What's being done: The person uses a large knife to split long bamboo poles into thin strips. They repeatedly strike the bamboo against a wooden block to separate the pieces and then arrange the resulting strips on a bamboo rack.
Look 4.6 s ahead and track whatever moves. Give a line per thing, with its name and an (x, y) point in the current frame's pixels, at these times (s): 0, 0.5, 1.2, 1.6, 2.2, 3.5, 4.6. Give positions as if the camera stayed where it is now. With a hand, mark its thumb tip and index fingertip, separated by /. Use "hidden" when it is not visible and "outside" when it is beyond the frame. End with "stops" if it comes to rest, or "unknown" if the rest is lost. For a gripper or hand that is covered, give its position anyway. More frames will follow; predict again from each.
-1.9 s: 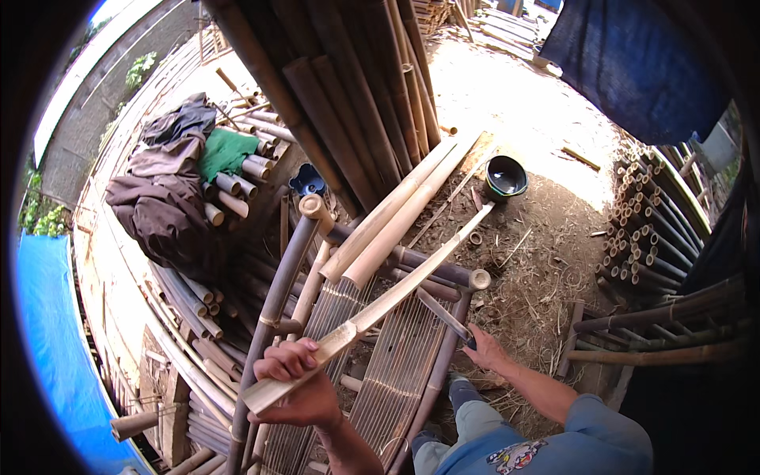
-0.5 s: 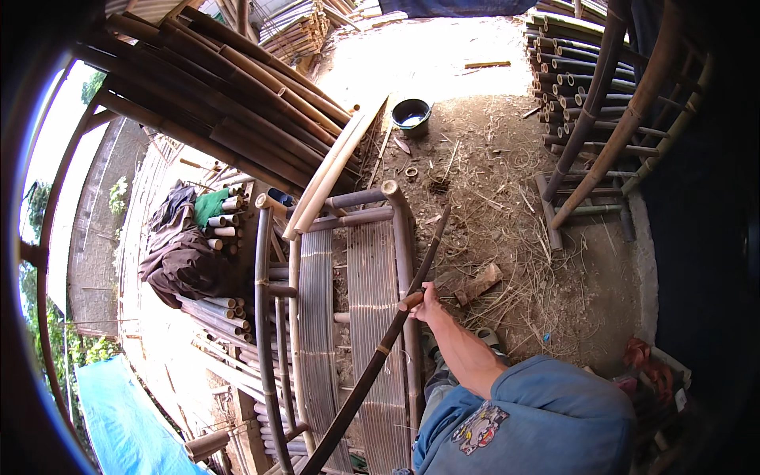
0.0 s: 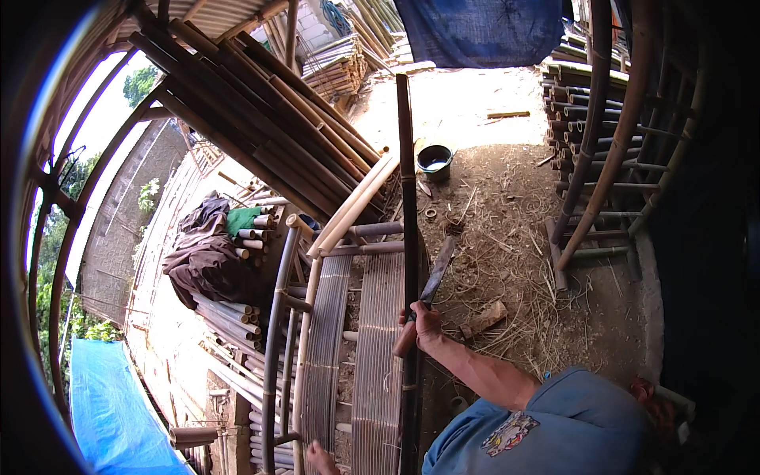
large knife with wooden handle: (432, 283) (418, 340) (477, 311) (487, 304) (493, 282) hidden (579, 160)
long bamboo strip with dark skin: (411, 273) (294, 286) (409, 289) (442, 295) (473, 285) (411, 233) (490, 192)
thin bamboo sliver: hidden hidden (356, 137) (417, 160) (474, 235) (436, 234) (537, 142)
left hand: (312, 430)/(318, 434) (159, 58)/(174, 74) (344, 67)/(328, 67) (401, 41)/(360, 67) (466, 177)/(448, 184) (374, 142)/(361, 124) (493, 229)/(502, 237)
right hand: (414, 303)/(412, 306) (401, 384)/(399, 371) (490, 386)/(494, 344) (491, 347)/(490, 325) (498, 301)/(506, 293) (506, 362)/(509, 360) (552, 219)/(560, 214)

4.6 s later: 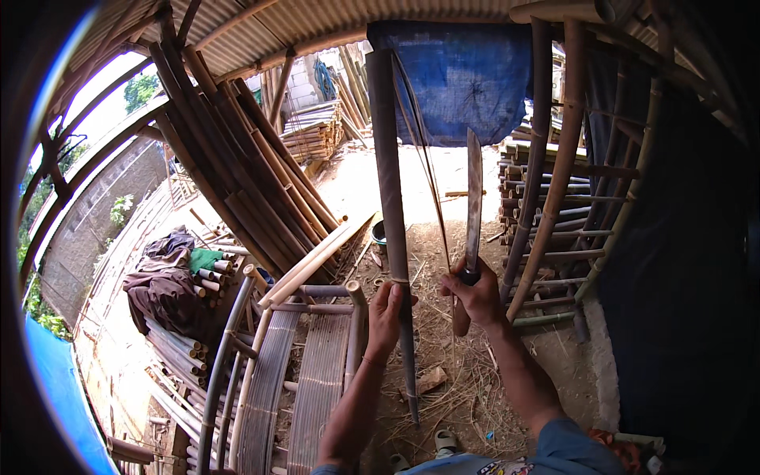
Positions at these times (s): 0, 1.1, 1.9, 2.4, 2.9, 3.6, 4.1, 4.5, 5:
large knife with wooden handle: (473, 226) (580, 341) (446, 375) (440, 321) (450, 304) (473, 411) (450, 356) (444, 351) (481, 317)
long bamboo strip with dark skin: (397, 255) (293, 333) (393, 423) (419, 317) (364, 254) (385, 311) (432, 342) (448, 347) (491, 338)
left hand: (397, 285)/(407, 292) (275, 322)/(285, 320) outside (303, 400)/(299, 385) (245, 34)/(278, 27) (375, 239)/(376, 228) (430, 347)/(428, 336) (437, 355)/(446, 343) (461, 334)/(456, 296)
right hand: (445, 276)/(455, 272) (570, 346)/(578, 343) (447, 362)/(442, 367) (423, 330)/(418, 323) (433, 341)/(435, 325) (464, 442)/(475, 424) (451, 411)/(464, 401) (456, 413)/(468, 403) (478, 375)/(487, 372)

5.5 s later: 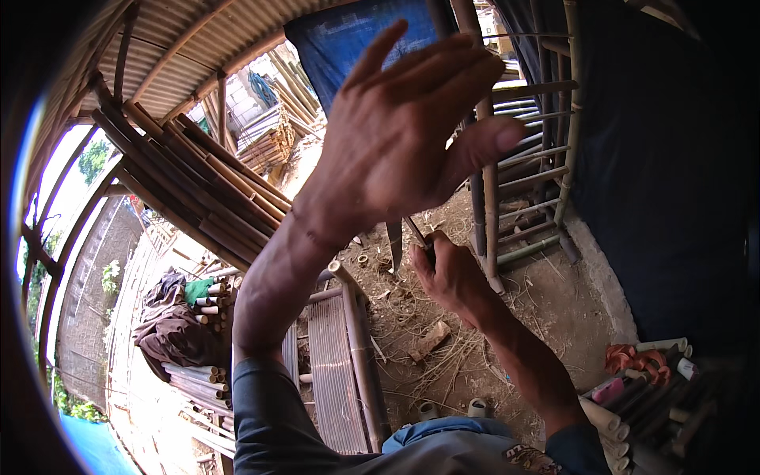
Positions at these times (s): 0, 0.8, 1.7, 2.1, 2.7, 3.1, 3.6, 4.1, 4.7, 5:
large knife with wooden handle: (414, 230) (423, 235) (431, 245) (416, 176) (383, 233) (346, 216) (413, 246) (413, 221) (424, 277) (419, 276)
long bamboo strip with dark skin: (394, 235) (409, 246) (417, 243) (386, 205) (333, 213) (298, 141) (387, 181) (398, 173) (399, 206) (397, 212)
long bamboo strip with dark skin: hidden hidden hidden hidden hidden (291, 154) (379, 187) (388, 187) (390, 211) (382, 218)
left hand: (491, 148)/(473, 102) (473, 199)/(452, 174) (441, 189)/(430, 174) (412, 142)/(404, 137) (364, 140)/(362, 142) (292, 130)/(292, 127) (379, 136)/(380, 136) (390, 128)/(388, 129) (404, 219)/(404, 221) (398, 215)/(398, 216)
right hand: (413, 250)/(428, 257) (423, 259)/(438, 261) (437, 272)/(448, 273) (418, 197)/(431, 198) (378, 244)/(389, 252) (345, 245)/(361, 241) (411, 271)/(429, 264) (403, 238)/(419, 243) (423, 285)/(428, 289) (416, 282)/(425, 279)

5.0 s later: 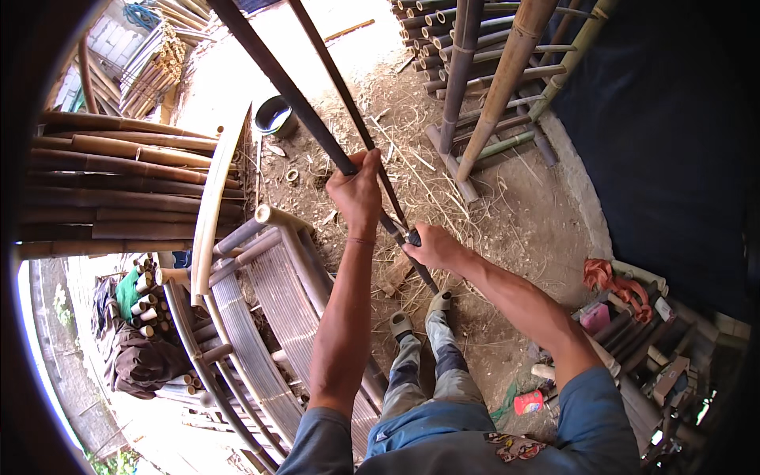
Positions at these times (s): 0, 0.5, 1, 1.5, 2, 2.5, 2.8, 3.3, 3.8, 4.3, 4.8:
large knife with wooden handle: (410, 235) (423, 268) (413, 261) (437, 300) (430, 304) (171, 307) (218, 318) (315, 291) (291, 346) (496, 323) (427, 366)
long bamboo strip with dark skin: (369, 145) (375, 186) (364, 187) (363, 222) (278, 262) (55, 284) (221, 333) (296, 278) (160, 420) outside (364, 386)
long bamboo strip with dark skin: (342, 160) (347, 195) (312, 210) (317, 261) (263, 309) (181, 194) (183, 333) (306, 388) (299, 371) (289, 349) (289, 349)
left hand: (373, 152)/(372, 153) (383, 196)/(380, 195) (365, 189)/(365, 192) (342, 209)/(340, 221) (216, 264)/(207, 262) (136, 424)/(144, 402) (183, 443)/(183, 433) (305, 427)/(302, 424) (91, 441)/(95, 425) unknown
right hand: (408, 247)/(418, 237) (426, 278)/(430, 274) (406, 267)/(412, 269) (439, 306)/(445, 309) (435, 331)/(439, 336) (214, 383)/(191, 326) (219, 351)/(213, 316) (305, 302)/(300, 282) (310, 395)/(309, 375) (485, 362)/(493, 341) (430, 375)/(436, 361)

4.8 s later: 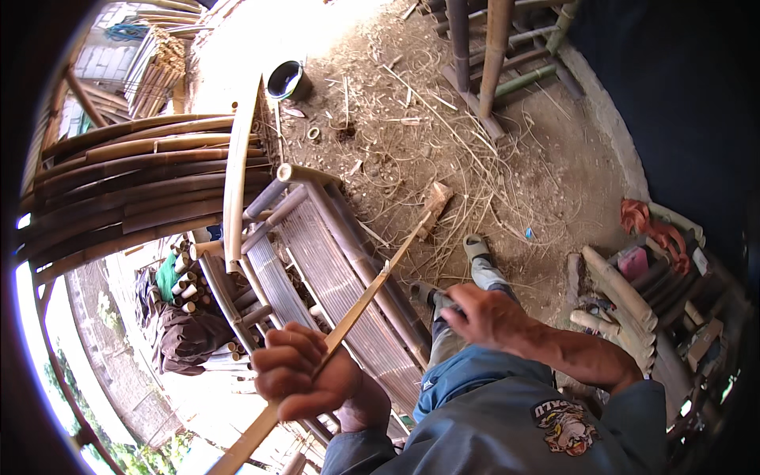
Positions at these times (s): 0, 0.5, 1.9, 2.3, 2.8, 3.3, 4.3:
large knife with wooden handle: (444, 304) (347, 294) (410, 225) (419, 223) (424, 224) (397, 231) (313, 408)
long bamboo strip with dark skin: (350, 318) (386, 258) (395, 239) (396, 239) (346, 287) (383, 386) (290, 381)
left hand: (284, 434)/(305, 378) (282, 436)/(318, 376) (326, 306)/(346, 293) (332, 294)/(331, 292) (280, 368)/(299, 343) (411, 372)/(385, 355) (351, 419)/(350, 409)
right hand: (447, 313)/(454, 299) (405, 311)/(411, 300) (431, 240)/(437, 241) (438, 236)/(441, 236) (420, 226)/(408, 238) (383, 250)/(394, 258) (341, 422)/(345, 390)

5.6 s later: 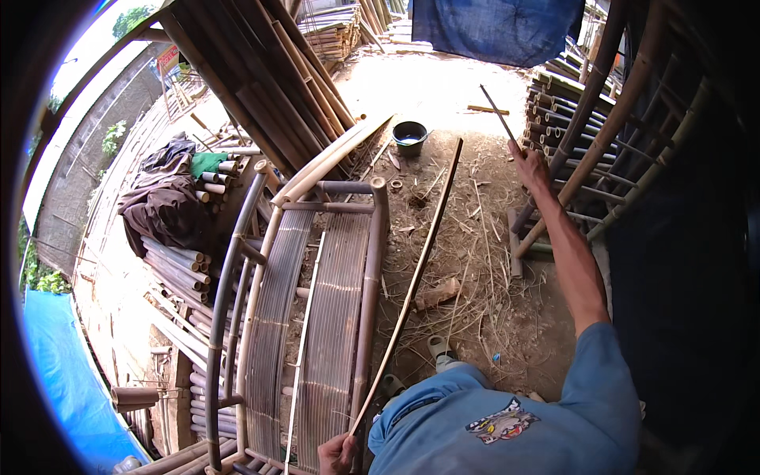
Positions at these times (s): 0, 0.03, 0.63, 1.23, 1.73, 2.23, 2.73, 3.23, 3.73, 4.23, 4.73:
large knife with wooden handle: (503, 123) (497, 120) (355, 312) (393, 244) (466, 150) (379, 268) (405, 228) (464, 160) (428, 208) (415, 237) (443, 192)
long bamboo strip with dark skin: (412, 291) (407, 290) (378, 253) (392, 264) (417, 277) (382, 246) (390, 262) (426, 282) (392, 247) (413, 250) (426, 261)
left hand: (352, 435)/(356, 431) (351, 432)/(356, 428) (363, 335)/(369, 327) (357, 384)/(362, 373) (354, 425)/(361, 425) (353, 341)/(369, 345) (359, 358)/(376, 349) (351, 425)/(369, 418) (360, 371)/(372, 368) (389, 344)/(393, 335) (375, 398)/(381, 389)
right hand: (493, 148)/(504, 167) (493, 148)/(503, 167) (387, 311)/(405, 297) (425, 251)/(438, 249) (486, 169)/(497, 181) (407, 286)/(424, 274) (418, 251)/(437, 248) (478, 186)/(491, 193) (455, 235)/(464, 239) (432, 255)/(448, 249) (457, 220)/(471, 221)

